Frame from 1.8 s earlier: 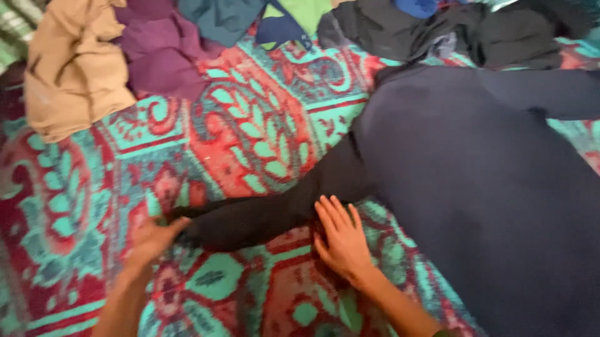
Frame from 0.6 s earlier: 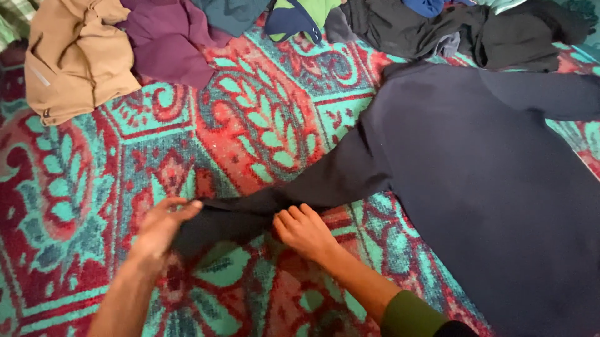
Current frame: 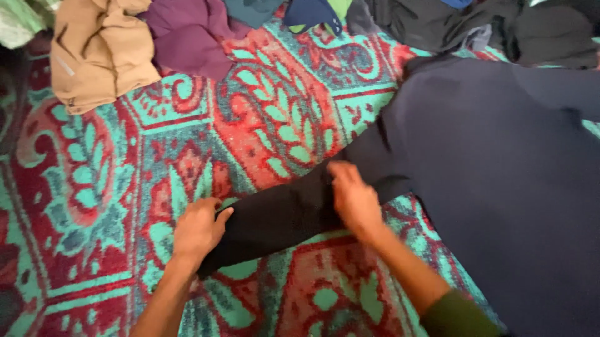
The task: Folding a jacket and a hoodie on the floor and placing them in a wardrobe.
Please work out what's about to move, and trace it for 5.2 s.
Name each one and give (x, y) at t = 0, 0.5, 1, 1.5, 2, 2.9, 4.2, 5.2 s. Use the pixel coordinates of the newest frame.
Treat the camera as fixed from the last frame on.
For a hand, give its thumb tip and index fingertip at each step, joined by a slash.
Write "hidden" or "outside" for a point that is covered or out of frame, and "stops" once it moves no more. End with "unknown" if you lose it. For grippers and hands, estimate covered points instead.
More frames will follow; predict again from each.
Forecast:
navy blue jacket: (506, 178) (478, 168) (473, 167) (478, 171) (488, 170) (479, 172) (497, 173) (497, 173)
left hand: (232, 211)/(221, 207) (216, 217)/(207, 209) (220, 243)/(210, 244) (191, 234)/(185, 236) (291, 203)/(280, 184) (225, 216)/(211, 226) (355, 135)/(354, 130) (467, 130)/(469, 108)
right hand: (337, 184)/(331, 168) (288, 206)/(288, 188) (276, 245)/(273, 238) (270, 243)/(252, 225) (310, 219)/(307, 199) (292, 257)/(280, 238) (451, 185)/(467, 168) (552, 181)/(580, 167)

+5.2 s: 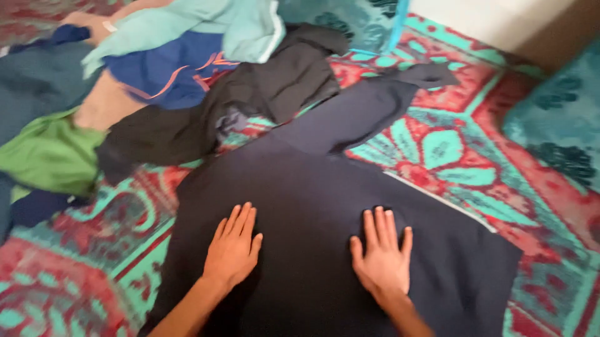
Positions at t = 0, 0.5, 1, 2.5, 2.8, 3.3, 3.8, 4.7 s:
navy blue jacket: (314, 248) (314, 248) (314, 248) (306, 280) (299, 287) (300, 280) (310, 285) (307, 300)
left hand: (259, 236)/(253, 209) (364, 188)/(372, 166) (360, 184)/(368, 161) (269, 227)/(288, 228) (280, 269)/(311, 245) (337, 248)/(336, 215) (265, 193)/(255, 163) (220, 225)/(210, 236)
right hand: (354, 240)/(368, 213) (352, 248)/(370, 213) (438, 214)/(459, 197) outside/(455, 334) outside/(447, 333) (449, 317)/(475, 297) (310, 228)/(325, 218) (272, 285)/(282, 261)

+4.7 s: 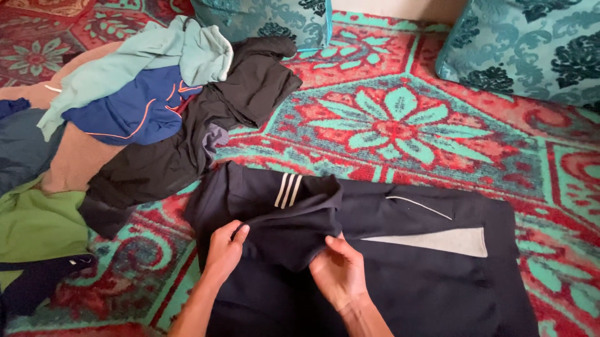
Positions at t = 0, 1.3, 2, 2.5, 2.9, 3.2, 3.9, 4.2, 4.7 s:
navy blue jacket: (347, 262) (346, 269) (349, 260) (348, 261) (344, 261) (335, 258) (327, 246) (332, 248) (351, 257)
left hand: (245, 227)/(239, 240) (242, 246)/(256, 229) (252, 179)/(253, 178) (307, 238)/(306, 244) (319, 241)/(315, 242) (322, 201)/(315, 181) (321, 201)/(312, 179) (321, 201)/(311, 178) (294, 191)/(292, 172)
right hand: (325, 239)/(323, 219) (396, 247)/(413, 236) (501, 229)/(517, 235) (462, 227)/(482, 229) (486, 225)/(492, 232) (495, 237)/(544, 253) (474, 198)/(481, 195) (463, 203)/(473, 198) (353, 217)/(363, 190)

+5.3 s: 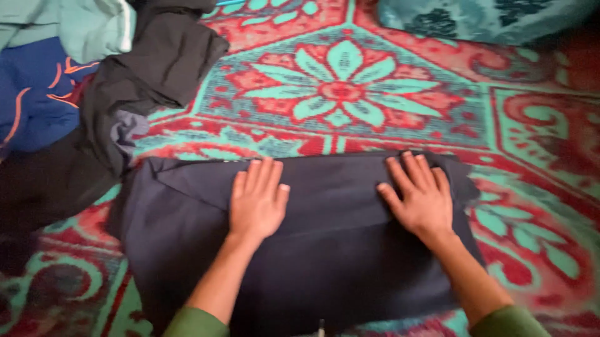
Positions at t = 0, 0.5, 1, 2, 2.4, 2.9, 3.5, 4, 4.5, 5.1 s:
navy blue jacket: (295, 239) (295, 239) (296, 237) (290, 201) (279, 203) (299, 197) (291, 199) (290, 190) (289, 187) (297, 187)
left hand: (284, 189)/(277, 164) (267, 280)/(252, 252) outside (282, 170)/(289, 159) (317, 193)/(311, 163) (193, 261)/(170, 257) (198, 209)/(196, 188) (248, 239)/(252, 227) (174, 209)/(165, 188) (159, 233)/(163, 216)
right hand: (381, 189)/(390, 160) (408, 283)/(425, 249) (432, 313)/(421, 292) (379, 179)/(373, 156) (380, 179)/(377, 158) (370, 202)/(373, 177) (259, 318)/(256, 312) (262, 151)/(268, 113) (383, 114)/(351, 91) (460, 173)/(464, 171)

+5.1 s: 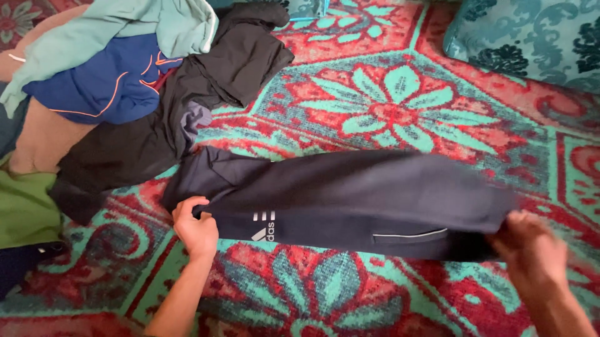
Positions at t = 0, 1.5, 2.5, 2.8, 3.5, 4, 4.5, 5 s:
navy blue jacket: (333, 201) (339, 209) (341, 208) (337, 210) (345, 214) (346, 208) (328, 206) (319, 207)
left hand: (201, 219)/(208, 204) (343, 215)/(339, 176) (259, 182)/(260, 158) (341, 191)/(338, 166) (217, 204)/(219, 212) (269, 200)/(266, 178) (282, 191)/(291, 172) (366, 212)/(362, 180)
right hand: (512, 220)/(517, 219) (395, 208)/(391, 200) (352, 221)/(362, 182) (395, 214)/(397, 184) (270, 215)/(279, 180) (271, 212)/(284, 175) (286, 198)/(281, 177) (488, 209)/(500, 219)

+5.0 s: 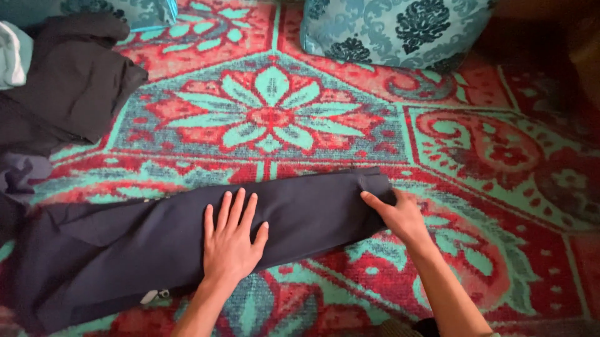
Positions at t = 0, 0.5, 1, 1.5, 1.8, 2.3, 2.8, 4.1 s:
navy blue jacket: (211, 239) (215, 241) (215, 236) (172, 243) (164, 243) (176, 239) (275, 239) (220, 242)
left hand: (265, 225)/(253, 195) (346, 203)/(337, 180) (347, 191)/(343, 180) (207, 200)/(238, 195) (220, 220)/(215, 213) (259, 212)/(248, 183) (322, 223)/(313, 203) (191, 222)/(181, 197)
right hand: (363, 191)/(378, 194) (373, 204)/(380, 197) (378, 187)/(382, 191) (237, 253)/(241, 211) (274, 213)/(277, 183) (267, 213)/(276, 213) (349, 220)/(386, 211) (264, 205)/(287, 189)

